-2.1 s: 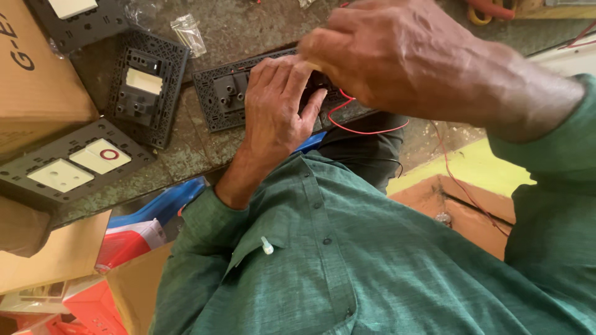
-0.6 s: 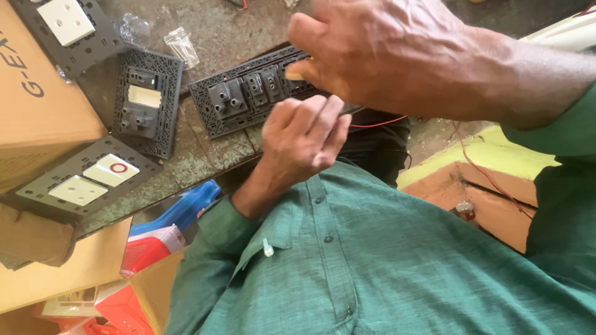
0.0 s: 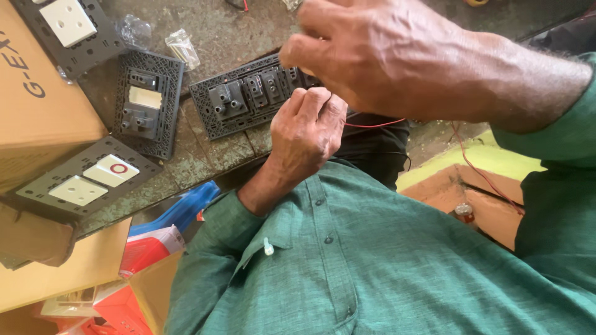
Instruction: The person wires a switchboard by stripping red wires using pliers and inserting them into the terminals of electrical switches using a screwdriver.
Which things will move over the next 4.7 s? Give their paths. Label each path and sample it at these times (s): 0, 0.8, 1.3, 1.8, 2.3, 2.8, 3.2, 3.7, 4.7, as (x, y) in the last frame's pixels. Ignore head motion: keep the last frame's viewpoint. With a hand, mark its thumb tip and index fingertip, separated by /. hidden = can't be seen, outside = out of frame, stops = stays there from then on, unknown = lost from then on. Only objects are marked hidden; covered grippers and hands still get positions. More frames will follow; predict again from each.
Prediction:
yellow tester screwdriver: hidden hidden (449, 3) (377, 94) (362, 96) (368, 92) (371, 89) (364, 96) (348, 89)
long red wire: (374, 126) (379, 108) (382, 96) (368, 85) (340, 69) (341, 60) (340, 60) (342, 61) (446, 92)
left hand: (339, 113)/(339, 107) (360, 91)/(363, 78) (354, 81)/(352, 79) (343, 68)/(341, 67) (333, 65)/(327, 63) (340, 65)/(334, 55) (339, 64)/(333, 58) (334, 77)/(320, 37) (331, 81)/(318, 43)
right hand: (323, 76)/(312, 60) (325, 43)/outside (414, 29)/(413, 3) (343, 79)/(356, 47) (345, 74)/(343, 58) (358, 69)/(352, 53) (353, 65)/(353, 53) (359, 71)/(356, 60) (357, 75)/(345, 53)

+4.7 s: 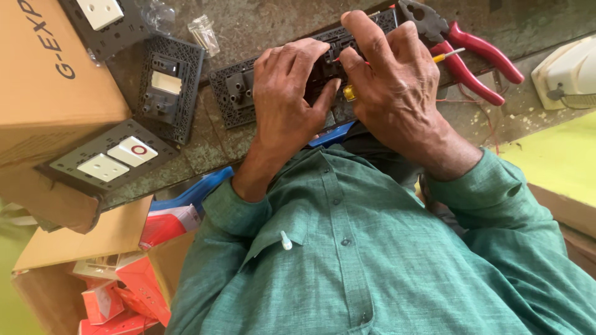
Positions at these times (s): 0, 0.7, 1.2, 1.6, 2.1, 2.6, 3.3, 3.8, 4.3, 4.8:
yellow tester screwdriver: (354, 92) (355, 86) (396, 63) (509, 52) (485, 63) (480, 69) outside (368, 9) (346, 44) (350, 40)
long red wire: (456, 101) (456, 103) (348, 64) (394, 72) (384, 66) (376, 57) hidden hidden hidden hidden
left hand: (337, 82)/(324, 44) (340, 82)/(327, 43) (356, 79)/(324, 44) (360, 76)/(340, 43) (363, 68)/(353, 45) (355, 54)/(343, 36) (353, 49)/(327, 15) (356, 61)/(330, 22) (350, 69)/(329, 35) (351, 67)/(333, 38)
right hand: (365, 78)/(353, 56) (350, 72)/(344, 55) (356, 51)/(360, 31) (444, 12)/(446, 4) (420, 34)/(426, 30) (415, 38)/(421, 34) (358, 25)/outside (337, 40)/outside (337, 62)/outside (329, 50)/outside

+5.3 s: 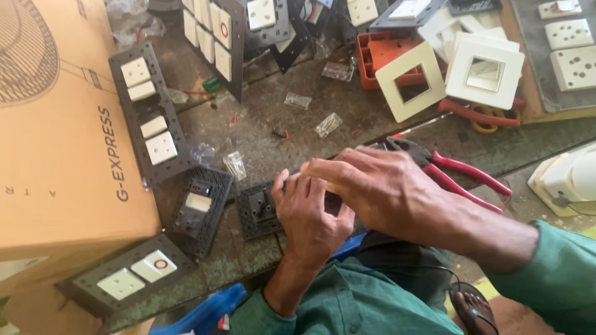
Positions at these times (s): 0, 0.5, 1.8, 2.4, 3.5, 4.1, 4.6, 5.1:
red-handled pliers: (433, 164) (433, 164) (433, 164) (433, 164) (433, 164) (433, 164) (433, 164) (402, 176)
yellow tester screwdriver: (340, 182) (342, 179) (324, 185) hidden (382, 154) (380, 151) (388, 151) (389, 144)
long red wire: hidden hidden hidden hidden (375, 198) (375, 198) (390, 232) (337, 260)
left hand: (347, 193)/(329, 174) (346, 200)/(328, 177) (343, 197)/(326, 181) (344, 196)/(325, 180) (350, 203)/(337, 185) (358, 218)/(363, 202) (375, 236)/(358, 226) (301, 227)/(296, 214)
right hand: (335, 194)/(309, 164) (337, 197)/(320, 171) (325, 193)/(308, 166) (322, 189)/(308, 163) (377, 153)/(389, 124) (383, 156)/(377, 134) (401, 154)/(392, 139) (407, 187)/(419, 165)

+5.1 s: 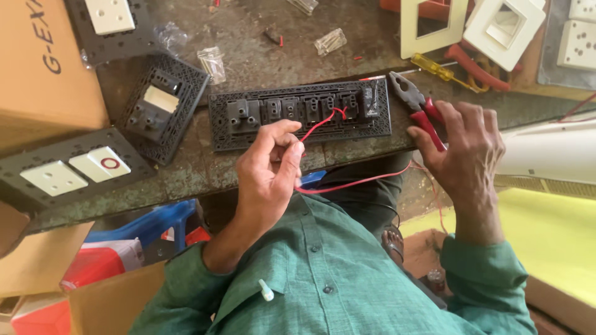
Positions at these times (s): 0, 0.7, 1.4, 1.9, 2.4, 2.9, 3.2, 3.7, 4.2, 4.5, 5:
red-handled pliers: (425, 114) (372, 195) (337, 173) (344, 172) (354, 177) (372, 170) (371, 167) (394, 163) (402, 163) (392, 143) (382, 130)
long red wire: (335, 188) (323, 192) (317, 192) (324, 196) (330, 210) (328, 204) (323, 209) (327, 205) (341, 187) (334, 176) (343, 171)
left hand: (299, 145)/(297, 128) (302, 148)/(303, 142) (311, 155)/(314, 144) (317, 158)/(315, 151) (316, 182)/(311, 174) (315, 168)/(310, 161) (311, 140)/(315, 123) (342, 138)/(346, 122) (337, 107)/(334, 101) (335, 98)/(335, 88) (341, 104)/(337, 94)
right hand: (415, 128)/(441, 107) (367, 228)/(351, 195) (345, 194)/(345, 190) (347, 195)/(351, 184) (352, 181)/(353, 158) (373, 175)/(365, 135) (382, 183)/(372, 157) (390, 177)/(361, 153) (391, 211)/(376, 153) (383, 179)/(369, 147) (379, 164)/(369, 139)

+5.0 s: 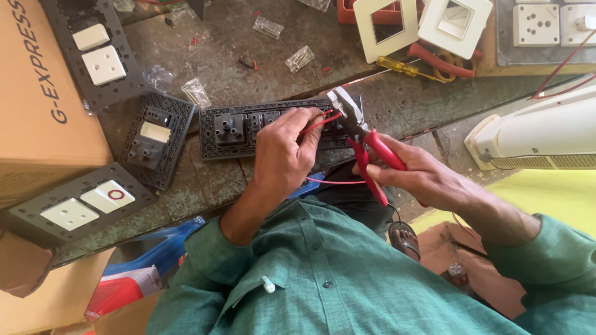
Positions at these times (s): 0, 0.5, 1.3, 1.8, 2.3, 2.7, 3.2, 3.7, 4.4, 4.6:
red-handled pliers: (363, 139) (363, 136) (354, 132) (354, 126) (347, 101) (341, 97) (343, 91) (349, 72) (405, 138) (410, 144)
long red wire: (335, 182) (340, 181) (337, 167) (335, 162) (335, 153) (326, 153) (343, 164) (349, 163) (340, 162) (348, 163)
left hand: (323, 118)/(318, 110) (327, 112)/(328, 121) (328, 111)/(332, 118) (323, 107)/(325, 115) (315, 96)/(314, 99) (305, 94)/(311, 101) (303, 102)/(309, 110) (312, 105)/(320, 112) (294, 122)/(305, 113) (315, 130)/(319, 118)
right hand: (371, 170)/(360, 146) (362, 165)/(358, 136) (359, 157)/(365, 110) (357, 152)/(359, 113) (353, 132)/(350, 94) (361, 123)/(348, 84) (360, 112)/(335, 84) (377, 91)/(357, 88) (421, 174)/(393, 138) (417, 175)/(395, 141)

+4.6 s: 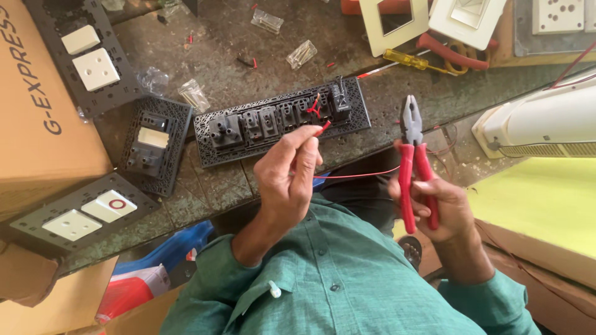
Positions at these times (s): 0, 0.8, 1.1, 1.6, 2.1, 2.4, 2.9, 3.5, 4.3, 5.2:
red-handled pliers: (413, 149) (360, 170) (358, 170) (356, 180) (362, 183) (409, 115) (394, 98) (397, 93) stops
long red wire: (349, 176) (341, 169) (340, 168) (373, 169) (335, 190) (337, 168) (344, 169) (316, 160) (315, 154) (316, 154)
left hand: (314, 142)/(317, 129) (330, 152)/(333, 149) (329, 151)/(332, 152) (326, 177)/(328, 164) (317, 177)/(318, 187) (291, 127)/(290, 121) (299, 107)/(299, 105) (303, 122)/(302, 117) (307, 120)/(304, 107) (307, 127)/(308, 113)
right hand: (422, 181)/(397, 144) (357, 195)/(359, 148) (351, 188)/(357, 147) (355, 202)/(355, 168) (371, 206)/(347, 196) (398, 139)/(414, 105) (389, 123)/(402, 88) (317, 120)/(314, 109) (318, 124)/(317, 116) (318, 119)/(320, 116)

